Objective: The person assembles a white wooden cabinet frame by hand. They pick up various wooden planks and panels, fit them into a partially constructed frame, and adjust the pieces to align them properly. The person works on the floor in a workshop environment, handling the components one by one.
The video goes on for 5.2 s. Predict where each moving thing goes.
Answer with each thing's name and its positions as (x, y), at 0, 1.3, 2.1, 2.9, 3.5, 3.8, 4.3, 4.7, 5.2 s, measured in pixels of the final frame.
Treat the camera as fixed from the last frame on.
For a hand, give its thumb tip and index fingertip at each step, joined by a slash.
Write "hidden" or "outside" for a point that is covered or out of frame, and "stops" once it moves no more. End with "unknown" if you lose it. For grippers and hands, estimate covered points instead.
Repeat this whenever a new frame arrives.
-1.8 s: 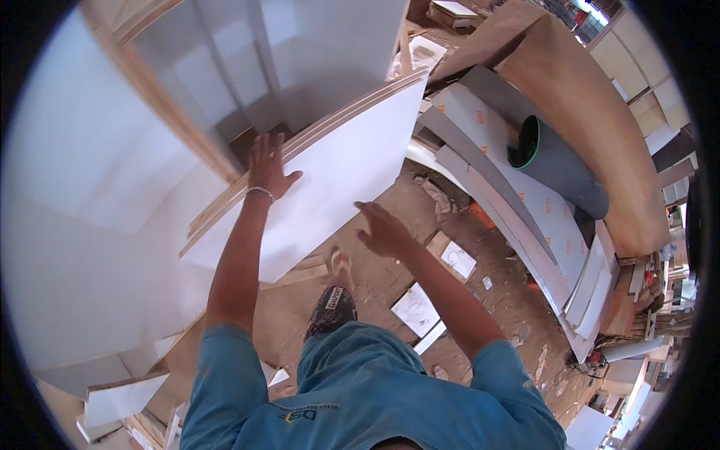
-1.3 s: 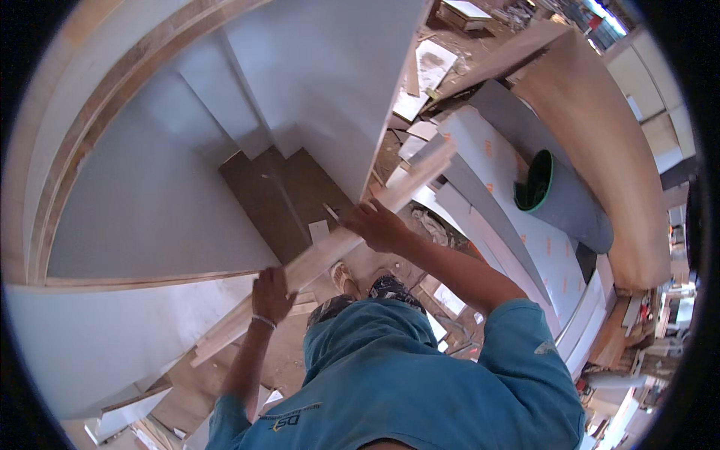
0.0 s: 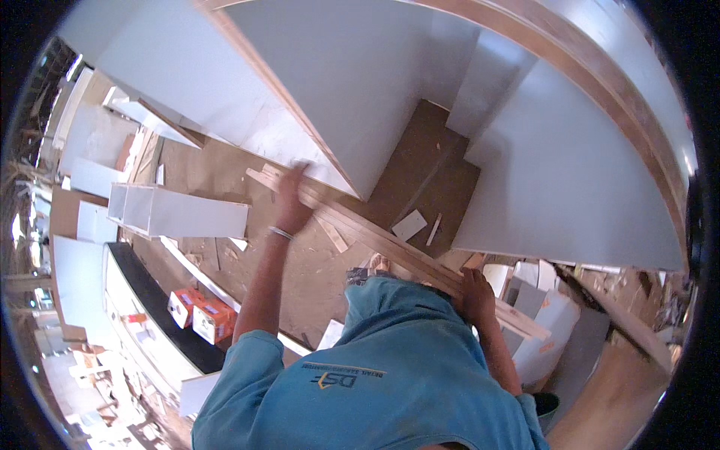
stack of white wooden panels: (388, 247) (359, 231) (334, 304) (330, 319) (363, 245) (366, 230) (332, 248) (338, 232) (338, 258)
left hand: (314, 195)/(298, 170) (350, 245)/(361, 226) (284, 339)/(286, 322) (288, 397)/(273, 386) (347, 298)/(331, 291) (351, 247)/(334, 239) (340, 232)/(317, 218) (293, 298)/(275, 281) (275, 352)/(251, 329)
right hand: (455, 297)/(463, 273) (423, 295)/(424, 258) (363, 349)/(361, 335) (331, 340)/(318, 337) (377, 210)/(360, 216) (389, 167)/(362, 167) (343, 205)/(321, 194) (290, 285)/(266, 272) (275, 319)/(263, 303)

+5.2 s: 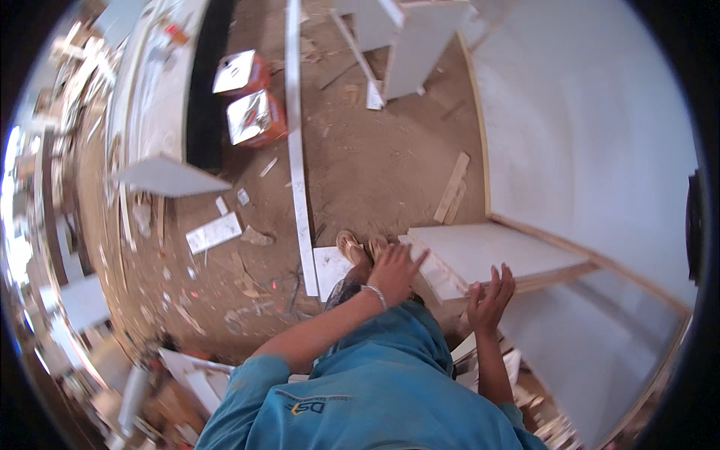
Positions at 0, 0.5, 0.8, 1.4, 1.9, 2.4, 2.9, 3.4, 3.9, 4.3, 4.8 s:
white cabinet frame with center divider: (399, 36) (399, 36) (399, 36) (368, 9) (335, 26) (371, 30) (419, 57) (455, 89) (490, 95) (513, 107) (520, 122)
left hand: (409, 282)/(425, 246) (327, 131)/(326, 115) (305, 9)/(302, 19) outside outside outside outside (463, 17)/(446, 19) (509, 26)/(492, 27) (544, 50)/(526, 47) (561, 78)/(545, 73)
right hand: (479, 283)/(495, 267) (469, 169)/(492, 161) (447, 27)/(462, 21) outside outside outside (420, 24)/(418, 35) (461, 62)/(458, 72) (502, 70)/(498, 80) (530, 89)/(526, 96) (547, 109)/(543, 116)

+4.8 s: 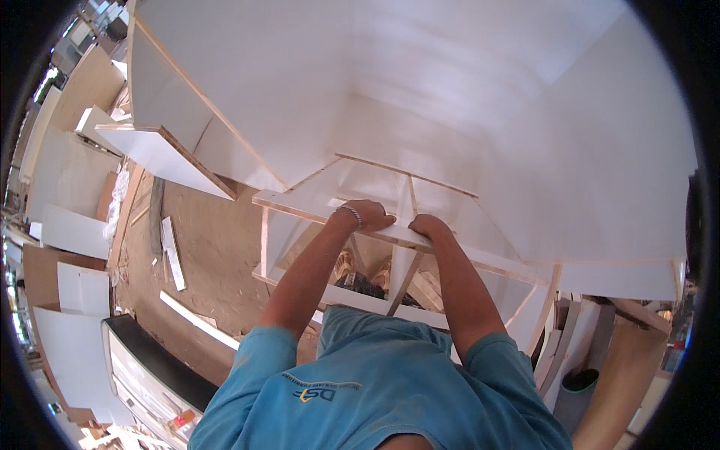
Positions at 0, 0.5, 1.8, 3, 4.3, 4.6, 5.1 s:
white cabinet frame with center divider: (403, 231) (396, 224) (413, 247) (447, 233) (456, 222) (452, 222) (452, 219)
left hand: (393, 220)/(378, 222) (403, 188)/(395, 187) (362, 253)/(362, 260) (308, 240)/(315, 244) (328, 246)/(335, 255) stops
right hand: (411, 229)/(414, 230) (420, 203)/(433, 216) (452, 201)/(463, 214) (407, 274)/(415, 278) (421, 280)/(426, 277) (422, 283)/(429, 278) (416, 297)/(431, 274)

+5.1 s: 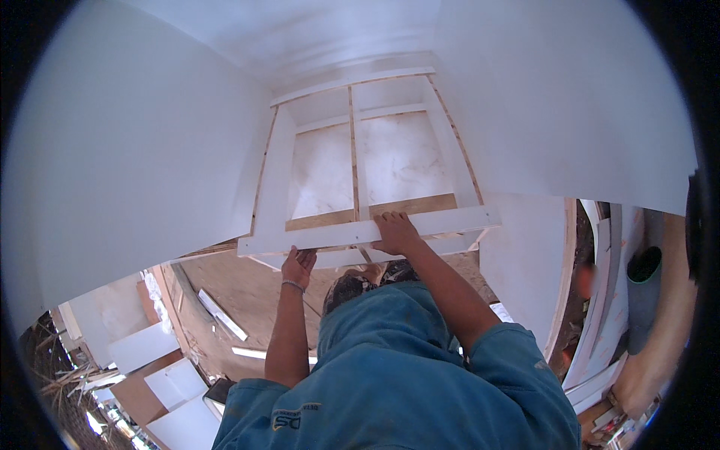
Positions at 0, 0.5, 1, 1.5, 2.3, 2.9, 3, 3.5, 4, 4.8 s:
white cabinet frame with center divider: (358, 166) (359, 169) (356, 167) (356, 170) (356, 164) (352, 150) (354, 149) (352, 168) (356, 186) (370, 172)
left hand: (292, 246)/(302, 247) (292, 246)/(303, 246) (295, 248)/(306, 248) (297, 248)/(308, 248) (308, 245)/(317, 245) (328, 229)/(337, 227) (330, 225)/(339, 223) (335, 226)/(339, 222) (311, 232)/(313, 227) (283, 223)/(286, 215)
right hand: (372, 246)/(378, 219) (373, 245)/(377, 217) (375, 246)/(378, 218) (378, 245)/(379, 218) (384, 251)/(378, 222) (391, 232)/(385, 211) (392, 229)/(386, 208) (392, 224)/(385, 204) (385, 223)/(380, 206) (392, 215)/(388, 203)

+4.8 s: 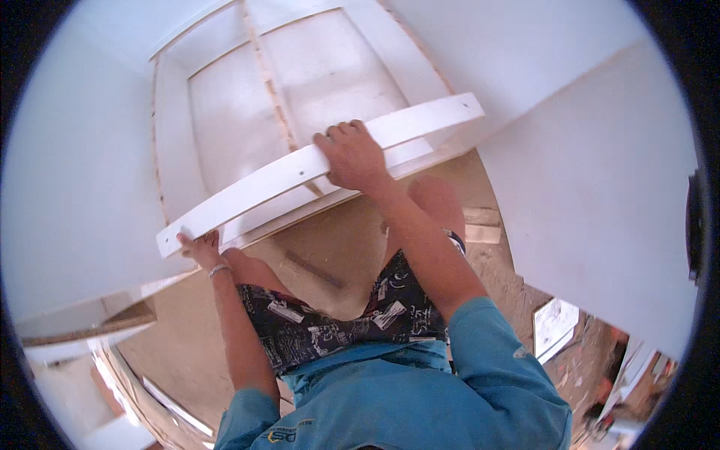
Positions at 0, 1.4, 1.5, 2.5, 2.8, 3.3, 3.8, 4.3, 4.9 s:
white cabinet frame with center divider: (287, 112) (282, 98) (283, 98) (278, 98) (280, 99) (280, 99) (280, 100) (270, 99) (253, 118)
left hand: (178, 235)/(188, 230) (186, 226)/(192, 230) (187, 226)/(193, 230) (189, 225)/(190, 244) (189, 224)/(190, 243) (188, 225)/(191, 235) (194, 220)/(191, 239) (224, 203)/(220, 203) (202, 221)/(204, 218)
right hand: (335, 163)/(323, 140) (330, 163)/(322, 138) (330, 163)/(322, 138) (333, 160)/(323, 138) (333, 159)/(323, 137) (335, 160)/(323, 136) (335, 158)/(322, 136) (337, 142)/(340, 116) (366, 145)/(383, 151)

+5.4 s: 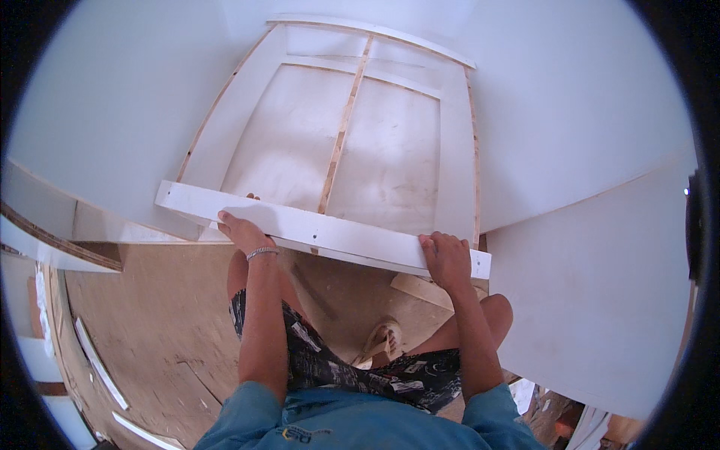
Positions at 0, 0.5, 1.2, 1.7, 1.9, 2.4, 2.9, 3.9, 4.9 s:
white cabinet frame with center divider: (340, 144) (333, 152) (346, 146) (347, 170) (338, 180) (298, 204) (295, 218) (344, 235) (314, 231)
left hand: (220, 213)/(222, 215) (223, 209)/(223, 209) (259, 204)/(273, 198) (281, 220)/(275, 221) (311, 267)/(284, 271) (310, 278)/(305, 282) (313, 281)/(296, 282) (252, 290)/(256, 291) (203, 301)/(190, 309)
right hand: (425, 238)/(432, 245) (429, 242)/(435, 245) (449, 241)/(461, 253) (437, 256)/(445, 274) (411, 269)/(420, 284) (396, 265)/(399, 266) (396, 288)/(398, 290) (397, 351)/(402, 352) (363, 324)/(383, 330)

